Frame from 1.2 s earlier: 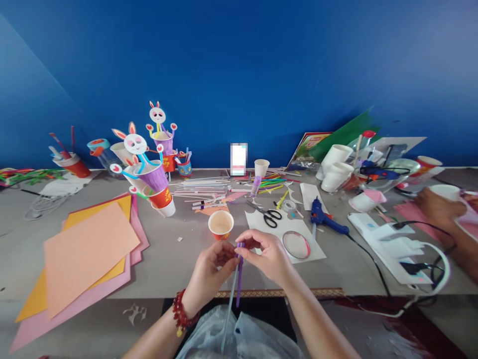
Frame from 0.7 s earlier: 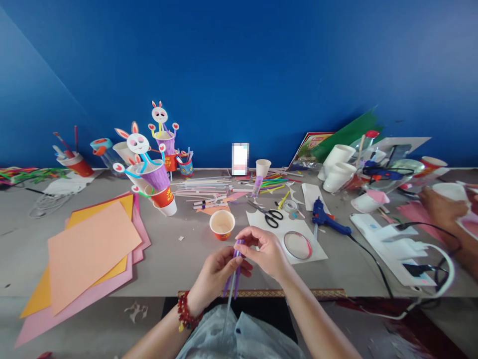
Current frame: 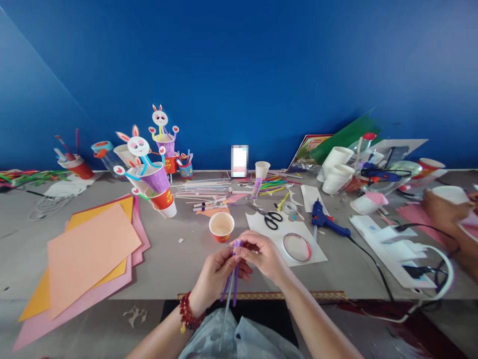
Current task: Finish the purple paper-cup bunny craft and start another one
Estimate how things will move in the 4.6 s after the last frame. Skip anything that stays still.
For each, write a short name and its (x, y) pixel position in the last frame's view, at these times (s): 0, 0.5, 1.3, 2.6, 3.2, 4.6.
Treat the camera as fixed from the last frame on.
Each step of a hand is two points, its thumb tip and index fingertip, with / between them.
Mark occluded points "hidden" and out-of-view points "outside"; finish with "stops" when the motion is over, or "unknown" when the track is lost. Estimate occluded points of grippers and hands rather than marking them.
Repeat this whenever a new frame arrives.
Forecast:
bundle of purple and pale blue straws: (234, 272) (237, 271) (247, 272) (240, 272) (235, 273) (225, 256)
left hand: (243, 254)/(245, 261) (245, 258)/(247, 257) (237, 262)/(246, 259) (247, 253)/(250, 256) (245, 257)/(247, 263) (230, 237)/(233, 248)
right hand: (235, 246)/(232, 246) (236, 243)/(237, 250) (240, 244)/(243, 251) (237, 246)/(238, 254) (233, 248)/(235, 247) (290, 210)/(288, 209)

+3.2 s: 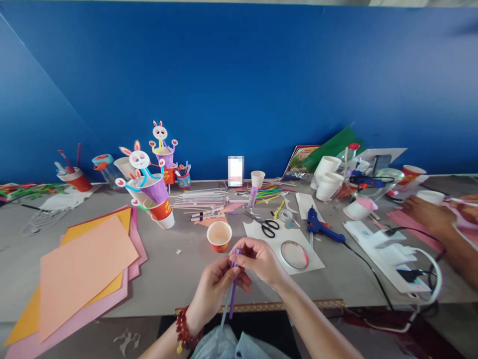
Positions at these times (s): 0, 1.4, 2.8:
bundle of purple and pale blue straws: (233, 282) (222, 265) (237, 258)
small roll of clear tape: (285, 215) (285, 215) (264, 254)
left hand: (242, 265)/(245, 271) (227, 246)/(231, 256) (243, 242)/(249, 255)
right hand: (231, 257)/(232, 256) (286, 218)/(283, 216) (275, 251)/(271, 250)

